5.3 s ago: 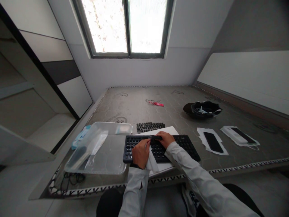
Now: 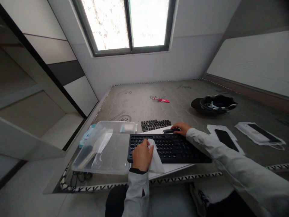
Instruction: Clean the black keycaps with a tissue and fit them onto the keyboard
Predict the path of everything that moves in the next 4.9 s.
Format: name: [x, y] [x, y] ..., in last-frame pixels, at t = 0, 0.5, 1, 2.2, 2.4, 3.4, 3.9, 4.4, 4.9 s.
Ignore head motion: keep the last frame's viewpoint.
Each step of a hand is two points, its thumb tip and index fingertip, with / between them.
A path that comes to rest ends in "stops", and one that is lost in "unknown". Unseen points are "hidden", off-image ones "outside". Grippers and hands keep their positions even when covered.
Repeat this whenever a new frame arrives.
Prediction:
white tissue: [155, 158] [154, 157] [153, 156] [153, 155] [153, 155] [206, 160] [210, 170] [214, 177] [209, 173]
small black keycap: hidden hidden hidden [161, 115] [166, 115] [199, 170] [206, 173] [207, 172] [209, 172]
left hand: [152, 146]/[149, 145] [151, 145]/[150, 144] [150, 144]/[149, 143] [150, 144]/[149, 142] [150, 142]/[150, 143] [195, 152]/[191, 156] [200, 160]/[193, 151] [218, 180]/[215, 174] [212, 171]/[208, 165]
right hand: [174, 133]/[171, 130] [169, 120]/[170, 121] [160, 119]/[160, 119] [161, 115]/[162, 115] [166, 115]/[166, 115] [205, 174]/[202, 172] [210, 176]/[210, 179] [210, 177]/[208, 168] [217, 180]/[207, 167]

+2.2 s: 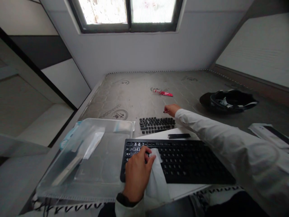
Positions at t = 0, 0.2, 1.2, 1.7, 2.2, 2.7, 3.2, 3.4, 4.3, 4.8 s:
white tissue: [158, 178] [158, 181] outside outside outside outside outside outside outside outside
small black keycap: [164, 112] [172, 114] outside outside outside outside outside outside hidden hidden
left hand: [153, 157]/[150, 154] [153, 157]/[152, 158] outside outside/[250, 208] outside outside outside outside outside outside
right hand: [165, 112]/[166, 112] [173, 114]/[172, 114] outside outside outside outside outside outside unknown

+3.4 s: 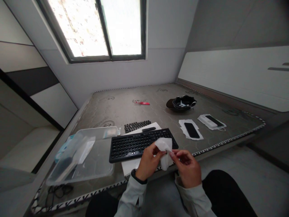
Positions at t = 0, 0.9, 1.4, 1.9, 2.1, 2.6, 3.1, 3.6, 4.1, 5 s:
white tissue: [165, 149] [162, 148] [164, 148] [165, 150] [166, 151] [170, 153] [169, 151] [168, 151] [167, 154] [169, 156]
left hand: [166, 152]/[167, 147] [163, 150]/[164, 143] [164, 150]/[164, 148] [165, 152]/[167, 153] [164, 154]/[168, 154] [166, 153]/[166, 153] [166, 155]/[166, 155] [165, 155]/[165, 154] [161, 152]/[162, 152] [164, 152]/[165, 151]
right hand: [171, 154]/[177, 157] [167, 160]/[172, 170] [166, 155]/[167, 153] [167, 155]/[166, 151] [167, 155]/[166, 151] [168, 154]/[165, 147] [169, 155]/[166, 154] [170, 154]/[166, 155] [168, 154]/[163, 153] [169, 154]/[165, 150]

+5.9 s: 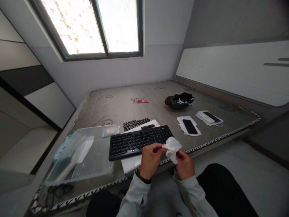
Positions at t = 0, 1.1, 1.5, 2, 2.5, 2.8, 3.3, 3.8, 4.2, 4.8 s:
left hand: [166, 149]/[168, 147] [170, 151]/[169, 149] [167, 149]/[168, 149] [169, 152]/[172, 150] [169, 153]/[171, 150] [168, 152]/[170, 152] [167, 149]/[171, 147] [159, 144]/[161, 142] [168, 152]/[170, 150] [169, 152]/[169, 148]
right hand: [168, 151]/[167, 146] [171, 154]/[171, 148] [171, 151]/[169, 146] [170, 154]/[170, 149] [170, 154]/[170, 150] [168, 154]/[168, 149] [172, 150]/[171, 144] [174, 149]/[173, 145] [173, 150]/[171, 150] [172, 150]/[167, 147]

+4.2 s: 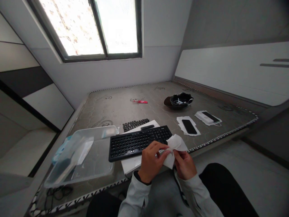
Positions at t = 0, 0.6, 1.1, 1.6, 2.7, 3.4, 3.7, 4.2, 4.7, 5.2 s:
white tissue: [174, 149] [172, 148] [172, 153] [173, 152] [175, 151] [175, 154] [172, 155] [168, 157] [167, 161] [158, 162]
small black keycap: hidden hidden hidden hidden [168, 151] [166, 149] [166, 148] [161, 147] [132, 137] hidden
left hand: [168, 152]/[169, 150] [169, 152]/[169, 148] [172, 156]/[172, 150] [168, 155]/[169, 150] [169, 155]/[168, 150] [167, 153]/[164, 149] [167, 152]/[166, 147] [162, 149]/[160, 147] [133, 139]/[133, 137] [128, 136]/[129, 135]
right hand: [173, 149]/[171, 150] [172, 149]/[167, 147] [172, 149]/[169, 149] [174, 148]/[169, 149] [171, 150]/[171, 153] [173, 150]/[173, 151] [170, 151]/[171, 144] [168, 154]/[164, 150] [166, 156]/[164, 157] [160, 158]/[154, 161]

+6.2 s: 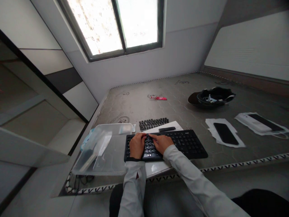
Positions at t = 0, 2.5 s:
right hand: [154, 140]/[150, 135] [177, 174]/[172, 167]

